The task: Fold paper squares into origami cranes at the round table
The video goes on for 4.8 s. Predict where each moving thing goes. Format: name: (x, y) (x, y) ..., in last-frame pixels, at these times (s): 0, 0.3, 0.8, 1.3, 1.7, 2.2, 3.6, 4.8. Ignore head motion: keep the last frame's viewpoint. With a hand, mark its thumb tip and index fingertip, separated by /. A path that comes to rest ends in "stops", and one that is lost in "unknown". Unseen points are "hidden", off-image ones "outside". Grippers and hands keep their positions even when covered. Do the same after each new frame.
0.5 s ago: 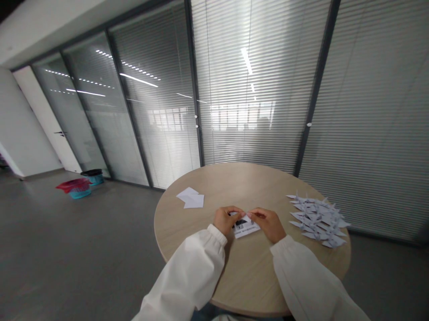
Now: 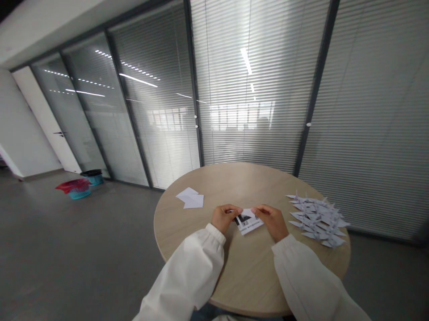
printed origami paper: (249, 221) (249, 222) (250, 219) (252, 216) (251, 219) (246, 219) (244, 212) (246, 214)
left hand: (243, 210)/(242, 212) (244, 210)/(242, 214) (241, 207)/(240, 211) (240, 205)/(239, 211) (241, 206)/(241, 210) (247, 214)/(245, 221) (246, 215)/(246, 214) (249, 219)/(250, 220)
right hand: (253, 209)/(252, 212) (254, 209)/(252, 213) (257, 206)/(255, 211) (261, 203)/(256, 205) (258, 205)/(255, 208) (252, 212)/(247, 200) (248, 215)/(249, 217) (249, 214)/(255, 207)

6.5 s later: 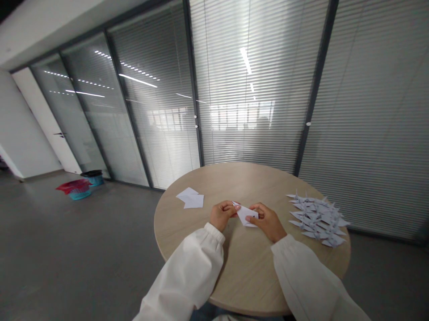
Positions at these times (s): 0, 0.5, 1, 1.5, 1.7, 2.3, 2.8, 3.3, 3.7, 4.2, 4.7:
left hand: (241, 207)/(239, 207) (237, 203)/(236, 204) (235, 201)/(235, 203) (234, 199)/(233, 208) (236, 200)/(236, 205) (241, 204)/(238, 214) (243, 207)/(241, 214) (245, 210)/(243, 217) stops

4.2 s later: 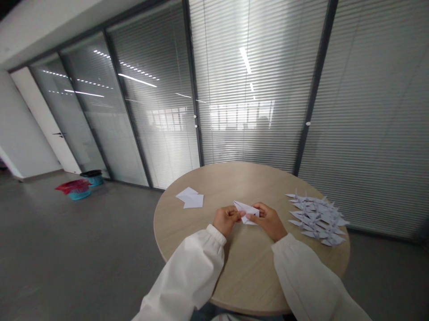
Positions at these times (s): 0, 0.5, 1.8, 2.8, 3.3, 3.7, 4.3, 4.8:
printed origami paper: (247, 212) (248, 210) (249, 208) (246, 216) (244, 221) (244, 223) (242, 225) (241, 226)
left hand: (246, 213)/(243, 218) (247, 213)/(243, 218) (247, 213)/(240, 224) (244, 208)/(240, 216) (242, 207)/(239, 215) (241, 206)/(237, 214) (236, 202)/(234, 214) (235, 202)/(231, 215)
right hand: (247, 216)/(249, 211) (248, 215)/(250, 211) (249, 215)/(249, 211) (246, 223)/(246, 218) (244, 228)/(243, 221) (244, 229)/(243, 223) (243, 233)/(242, 226) (243, 224)/(243, 226)

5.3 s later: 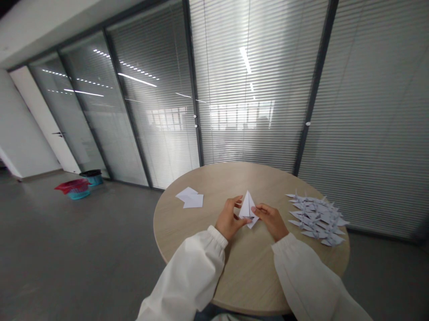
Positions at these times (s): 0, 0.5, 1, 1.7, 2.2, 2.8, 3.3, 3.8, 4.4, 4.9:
printed origami paper: (249, 210) (247, 209) (244, 209) (247, 218) (245, 213) (242, 211) (240, 211) (246, 216) (242, 217) (240, 217)
left hand: (251, 222)/(242, 197) (243, 211)/(241, 200) (237, 201)/(239, 205) (242, 209)/(244, 211) (239, 206)/(241, 207) (232, 200)/(233, 206) (231, 200)/(232, 208) (240, 205)/(239, 209) (236, 203)/(235, 206) (235, 202)/(233, 206)
right hand: (252, 208)/(251, 212) (252, 209)/(251, 213) (249, 212)/(248, 215) (248, 211)/(249, 211) (250, 215)/(248, 210) (250, 214)/(248, 213) (249, 214)/(248, 212) (253, 208)/(252, 203) (253, 212)/(245, 206) (249, 217)/(240, 212)

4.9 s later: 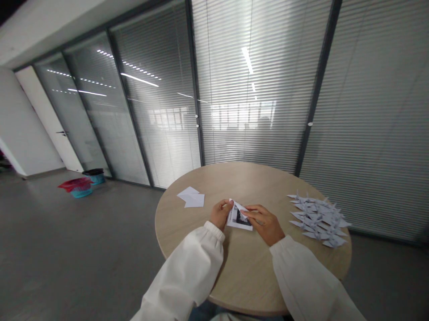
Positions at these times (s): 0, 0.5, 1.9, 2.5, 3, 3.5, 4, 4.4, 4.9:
left hand: (235, 201)/(234, 205) (234, 200)/(235, 200) (245, 209)/(242, 210) (243, 206)/(243, 210) (243, 206)/(243, 211) (240, 204)/(242, 212) (240, 204)/(241, 210) (246, 210)/(240, 215) (248, 214)/(241, 215)
right hand: (249, 216)/(241, 212) (249, 217)/(240, 214) (245, 217)/(246, 225) (246, 219)/(246, 226) (245, 220)/(245, 227) stops

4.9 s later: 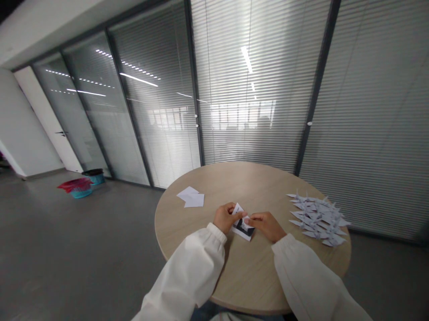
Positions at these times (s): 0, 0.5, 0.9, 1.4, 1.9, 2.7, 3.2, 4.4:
left hand: (248, 213)/(241, 215) (248, 213)/(242, 215) (246, 215)/(242, 214) (247, 216)/(243, 215) (243, 212)/(239, 213) (242, 209)/(238, 210) (243, 211)/(239, 210) (236, 201)/(237, 208)
right hand: (245, 220)/(247, 229) (246, 220)/(248, 228) (246, 218)/(248, 226) (247, 220)/(248, 226) (247, 217)/(247, 223) (248, 216)/(246, 218) stops

